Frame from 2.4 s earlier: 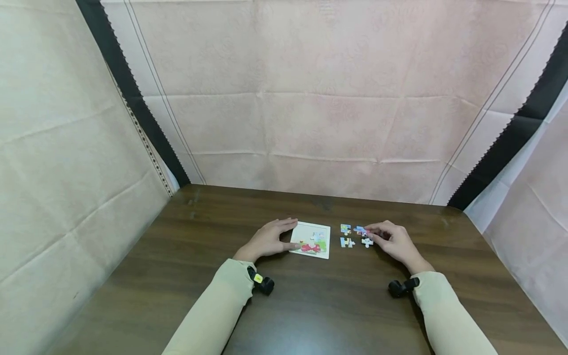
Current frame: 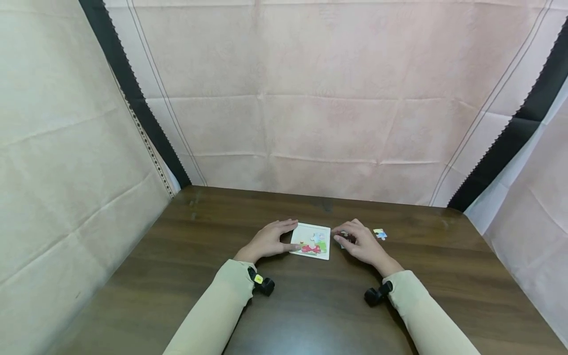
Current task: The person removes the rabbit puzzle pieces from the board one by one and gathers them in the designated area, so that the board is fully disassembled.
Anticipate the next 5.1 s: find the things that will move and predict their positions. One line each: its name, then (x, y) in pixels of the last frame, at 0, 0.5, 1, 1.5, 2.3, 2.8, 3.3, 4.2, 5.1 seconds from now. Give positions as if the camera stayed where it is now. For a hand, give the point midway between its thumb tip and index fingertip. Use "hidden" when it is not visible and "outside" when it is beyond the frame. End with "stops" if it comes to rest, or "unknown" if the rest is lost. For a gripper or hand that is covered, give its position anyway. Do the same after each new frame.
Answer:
pale blue edge puzzle piece: (323, 239) (323, 239) (322, 239) (323, 235) (326, 229) (325, 229) (325, 227) (328, 228) (345, 226)
green corner puzzle piece with red and white tab: (322, 248) (322, 248) (322, 248) (323, 245) (324, 239) (323, 238) (323, 237) stops
right hand: (332, 235) (316, 238) (316, 240) (317, 236) (321, 231) (321, 231) (322, 230) (323, 229) (345, 224)

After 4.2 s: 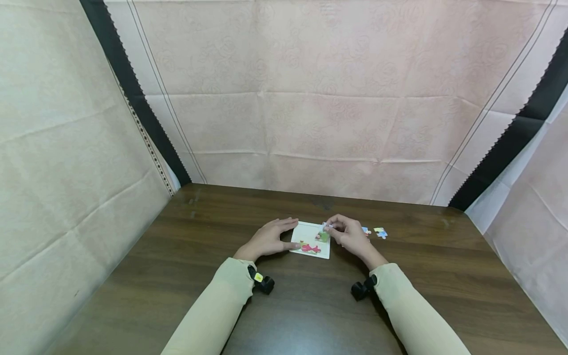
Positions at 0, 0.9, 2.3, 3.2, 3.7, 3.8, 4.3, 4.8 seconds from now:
pale blue edge puzzle piece: (328, 227) (346, 225) (383, 244) stops
right hand: (323, 228) (346, 222) (382, 238) (312, 239) (299, 246) (299, 245) (299, 237) (305, 238)

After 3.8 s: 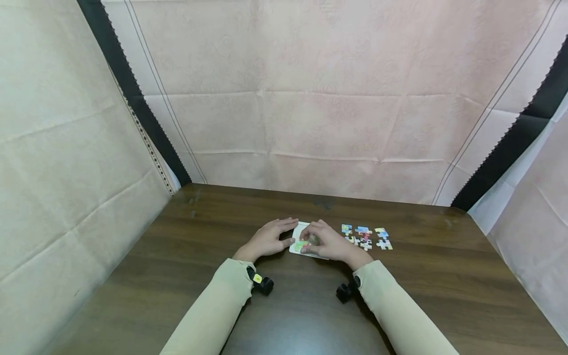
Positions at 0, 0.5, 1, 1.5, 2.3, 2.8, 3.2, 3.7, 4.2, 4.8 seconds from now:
green corner puzzle piece with pink tip: (301, 245) (303, 244) (306, 244) (305, 239) (317, 235) (341, 245) (348, 255) stops
right hand: (298, 246) (299, 238) (304, 239) (305, 234) (318, 230) (340, 239) (347, 249) stops

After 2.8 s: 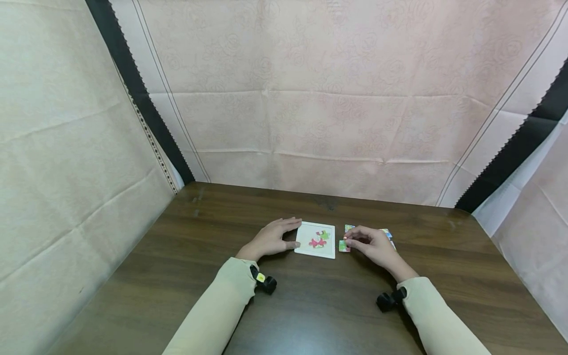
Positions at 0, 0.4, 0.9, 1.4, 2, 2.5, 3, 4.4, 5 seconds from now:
green corner puzzle piece with pink tip: (344, 246) (352, 255) stops
right hand: (344, 239) (351, 249) (351, 252) (351, 253) (349, 249) (322, 242) (316, 242) (317, 240) (323, 239)

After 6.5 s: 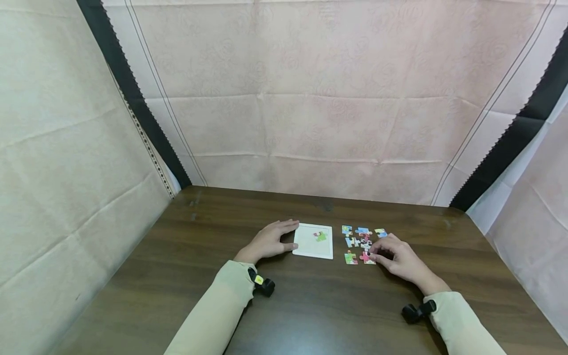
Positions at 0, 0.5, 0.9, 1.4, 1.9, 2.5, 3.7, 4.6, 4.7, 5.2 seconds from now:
green corner puzzle piece with red and white tab: (320, 236) (320, 236) (320, 236) (320, 236) (322, 236) (321, 235) (315, 234) (354, 238) (368, 241) (388, 259)
right hand: (369, 256) (369, 257) (362, 249) (328, 244) (316, 237) (315, 236) (314, 235) (355, 236) (368, 240) (389, 256)

